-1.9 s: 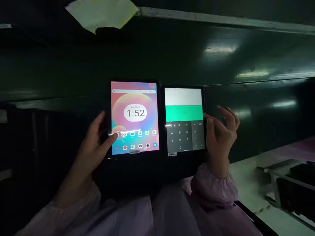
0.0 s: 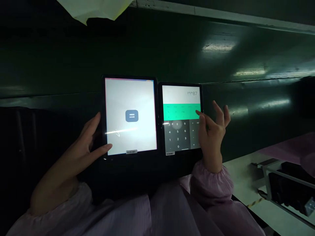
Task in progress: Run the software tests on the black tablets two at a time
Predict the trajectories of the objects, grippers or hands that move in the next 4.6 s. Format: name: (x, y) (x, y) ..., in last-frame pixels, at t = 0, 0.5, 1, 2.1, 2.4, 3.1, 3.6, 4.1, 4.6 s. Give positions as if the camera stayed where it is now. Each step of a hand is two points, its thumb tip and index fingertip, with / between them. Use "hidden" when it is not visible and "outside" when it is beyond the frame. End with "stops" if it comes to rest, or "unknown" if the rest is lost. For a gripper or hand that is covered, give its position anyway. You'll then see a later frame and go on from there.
black tablet: (131, 116) (129, 116) (125, 115) (119, 110) (118, 111) (121, 112) (119, 115) (125, 117) (115, 117)
left hand: (115, 140)/(100, 113) (114, 138)/(99, 111) (111, 133)/(101, 111) (108, 117)/(100, 104) (104, 117)/(99, 104) (102, 115)/(99, 102) (103, 99)/(100, 85) (107, 90)/(103, 78) (97, 105)/(93, 86)
right hand: (200, 117)/(192, 113) (197, 115)/(188, 112) (175, 151)/(152, 154) (128, 127)/(118, 121) (144, 113)/(139, 108) (172, 107)/(165, 102) (210, 110)/(207, 105) (208, 116)/(200, 114) (204, 117)/(195, 114)

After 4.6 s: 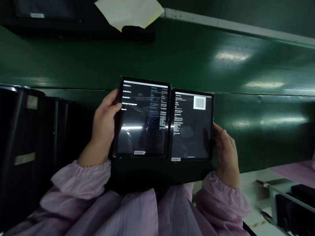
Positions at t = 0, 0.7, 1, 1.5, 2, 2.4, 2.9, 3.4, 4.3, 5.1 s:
black tablet: (143, 118) (126, 118) (124, 118) (123, 120) (121, 127) stops
black tablet: (191, 126) (179, 125) stops
pale yellow sticker sheet: (129, 12) (129, 12) (129, 12) (129, 12) outside (140, 57) (144, 45) (156, 66) (144, 98) hidden
left hand: (122, 104)/(121, 87) (108, 109)/(113, 92) (108, 109)/(112, 92) (106, 102)/(108, 92) outside outside/(94, 11) (86, 3)/(93, 14) unknown
right hand: (219, 127)/(209, 123) (165, 142)/(161, 132) (180, 137)/(174, 133) (174, 84)/(170, 77) outside (120, 65)/(121, 77) (162, 48)/(157, 45) unknown

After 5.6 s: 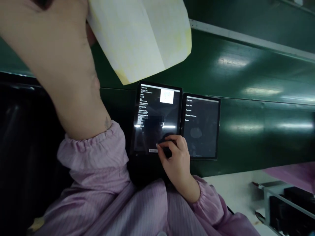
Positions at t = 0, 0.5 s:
right hand: (160, 142)/(159, 146) (185, 100)/(183, 94)

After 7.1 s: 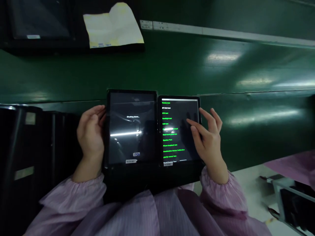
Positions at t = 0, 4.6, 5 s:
black tablet: (131, 128) (233, 113) (233, 113)
black tablet: (180, 130) (201, 145) (198, 163)
right hand: (193, 126)/(185, 120) (202, 173)/(205, 148) (179, 189)/(179, 162)

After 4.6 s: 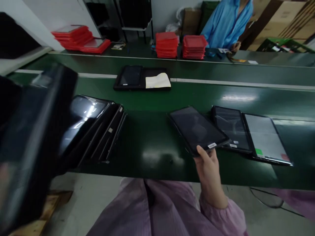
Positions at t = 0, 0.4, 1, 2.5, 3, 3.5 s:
black tablet: (198, 130) (197, 143) (189, 140) (185, 138) stops
black tablet: hidden hidden (150, 141) (156, 129) (161, 139) (165, 150)
right hand: (198, 143)/(203, 138) (185, 160)/(187, 152) (191, 127)/(200, 124) (149, 141)/(159, 145) unknown

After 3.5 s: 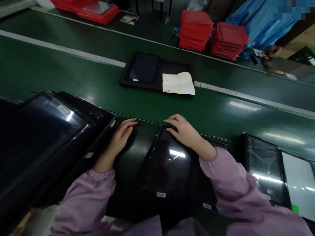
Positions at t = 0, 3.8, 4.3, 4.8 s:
black tablet: (209, 180) (209, 180) (208, 173) (205, 168)
black tablet: (170, 164) (147, 165) (145, 165) (151, 172)

